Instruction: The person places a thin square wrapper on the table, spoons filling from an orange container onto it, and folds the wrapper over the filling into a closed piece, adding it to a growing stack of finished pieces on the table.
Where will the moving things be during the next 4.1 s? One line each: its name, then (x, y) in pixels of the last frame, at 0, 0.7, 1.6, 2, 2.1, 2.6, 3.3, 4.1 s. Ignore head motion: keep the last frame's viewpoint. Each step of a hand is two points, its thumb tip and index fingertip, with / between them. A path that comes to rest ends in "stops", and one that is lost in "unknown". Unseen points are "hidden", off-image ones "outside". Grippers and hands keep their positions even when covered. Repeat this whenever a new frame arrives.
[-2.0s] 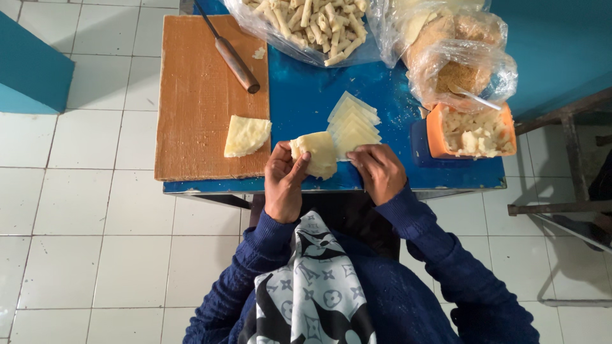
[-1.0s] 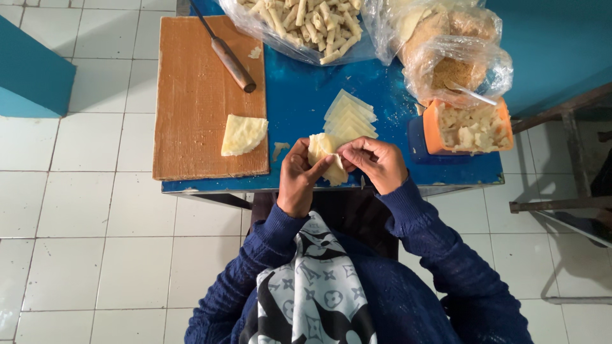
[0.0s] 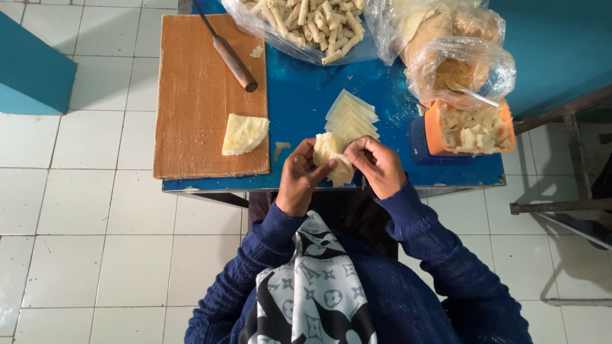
stack of pale yellow wrappers: (330, 159) (326, 163) (321, 155) (327, 166) (326, 165) (265, 136) (238, 132) (236, 134)
thin pale pastry wrapper: hidden hidden hidden (332, 150) (345, 145) (370, 128) (355, 165) (357, 164)
thin pale pastry wrapper: (340, 161) (351, 151) (353, 155) hidden hidden hidden hidden hidden
left hand: (335, 161)/(330, 143) (328, 153)/(318, 151) (314, 160)/(308, 145) (323, 161)/(318, 149) (319, 160)/(315, 150) (259, 137)/(246, 124) (225, 133)/(207, 109) (243, 149)/(230, 129)
right hand: (350, 152)/(349, 154) (361, 151)/(358, 148) (350, 163)/(349, 154) (343, 156)/(342, 155) (356, 149)/(355, 148) (382, 144)/(377, 138) (381, 180)/(378, 165) (450, 155)/(453, 144)

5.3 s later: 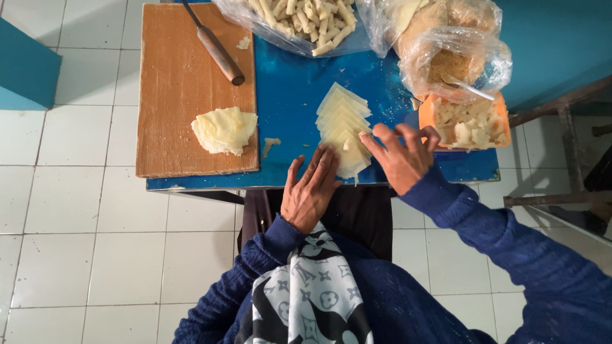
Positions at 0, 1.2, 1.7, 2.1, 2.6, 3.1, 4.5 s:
left hand: (337, 183)/(336, 155) (338, 163)/(330, 130) (338, 160)/(331, 132) (342, 158)/(332, 140) (345, 157)/(332, 137) (346, 156)/(331, 136) (340, 156)/(334, 128)
right hand: (381, 150)/(362, 138) (373, 138)/(341, 119) (381, 135)/(341, 120) (377, 118)/(338, 102) (371, 100)/(341, 83) (375, 107)/(347, 86) (481, 194)/(484, 155)

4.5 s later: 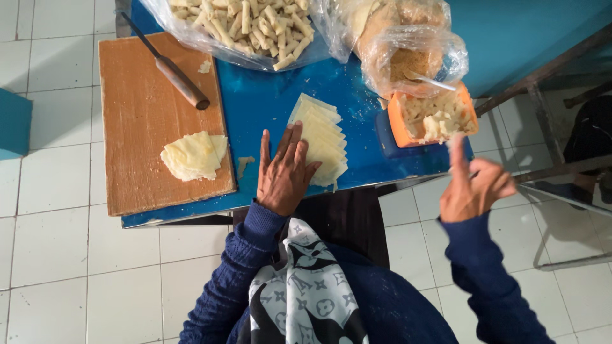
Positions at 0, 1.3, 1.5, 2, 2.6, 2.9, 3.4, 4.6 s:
white plastic spoon: (433, 82) (423, 63) (420, 63) (427, 67) (427, 69) (357, 136) (333, 164) (431, 80)
left hand: (318, 163)/(307, 136) (310, 164)/(303, 141) (308, 167)/(298, 145) (308, 172)/(294, 171) (304, 168)/(299, 167) (305, 169)/(297, 164) (306, 177)/(296, 159) (323, 183)/(313, 165)
right hand: (462, 180)/(457, 142) (444, 64)/(447, 69) (434, 66)/(439, 71) (446, 67)/(441, 64) (445, 73)/(441, 68) (382, 132)/(376, 128) (365, 168)/(351, 160) (348, 168)/(348, 162)

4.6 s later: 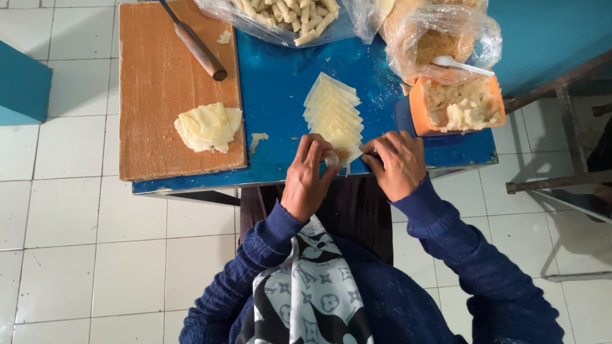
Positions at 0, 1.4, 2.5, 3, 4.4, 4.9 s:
left hand: (337, 168)/(329, 148) (330, 147)/(330, 145) (335, 144)/(331, 141) (333, 146)/(332, 138) (347, 175)/(348, 146) (324, 155)/(311, 146)
right hand: (365, 155)/(365, 149) (349, 145)/(344, 142) (345, 149)/(347, 141) (350, 148)/(348, 139) outside (469, 61)/(471, 71)

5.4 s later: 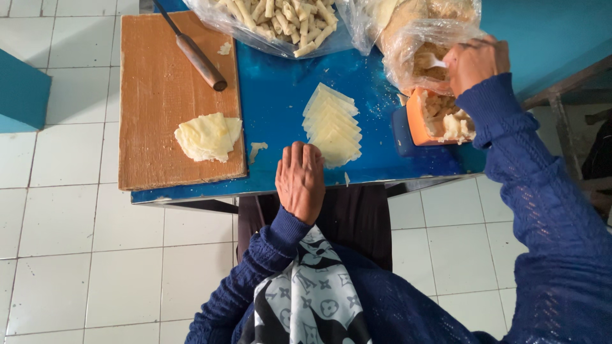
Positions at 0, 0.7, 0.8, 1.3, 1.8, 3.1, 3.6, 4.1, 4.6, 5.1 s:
white plastic spoon: (439, 62) (391, 119) (366, 139) (348, 153) (475, 55) (448, 74) stops
left hand: (318, 159)/(315, 156) (318, 160)/(314, 146) (319, 159)/(313, 143) (325, 157)/(319, 138) (331, 167)/(326, 139) (338, 172)/(332, 150) (336, 165)/(332, 149) (324, 147)/(326, 144) (332, 149)/(328, 146) (329, 143)/(327, 139)
right hand: (448, 53)/(451, 65) (411, 119)/(406, 114) (385, 134)/(382, 133) (376, 160)/(369, 148) (487, 70)/(486, 70) (349, 155)/(348, 151) (348, 144)/(347, 139) (348, 150)/(338, 144) (337, 152)/(342, 144) (339, 147)/(341, 140)

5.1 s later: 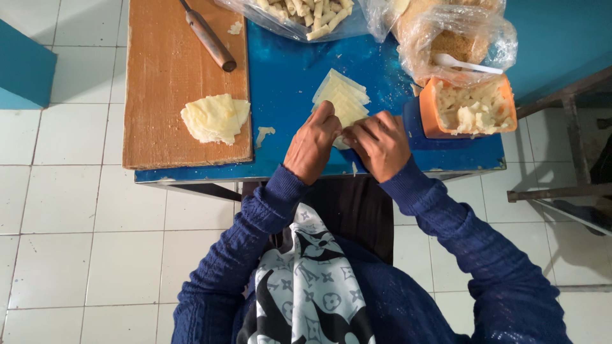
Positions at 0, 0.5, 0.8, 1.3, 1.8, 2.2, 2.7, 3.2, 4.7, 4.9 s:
white plastic spoon: (469, 65) (469, 65) (469, 65) (469, 65) (469, 65) (458, 64) (454, 64) (450, 64) (357, 133) (354, 137)
thin pale pastry wrapper: (341, 141) (339, 127) (338, 117) (349, 95) hidden hidden hidden hidden hidden hidden
left hand: (337, 133)/(335, 128) (328, 162)/(336, 139) (330, 162)/(338, 140) (339, 162)/(350, 137) (350, 168)/(354, 142) (344, 160)/(345, 139) (327, 141)/(313, 134) (321, 140)/(320, 132) (330, 134)/(326, 110) (330, 135)/(326, 110)
right hand: (347, 138)/(349, 130) (361, 133)/(344, 114) (363, 114)/(340, 91) (352, 93)/(349, 56) outside (477, 64)/(481, 70) (471, 59)/(473, 64) (462, 59)/(460, 61) (384, 139)/(375, 133) (380, 150)/(373, 139)

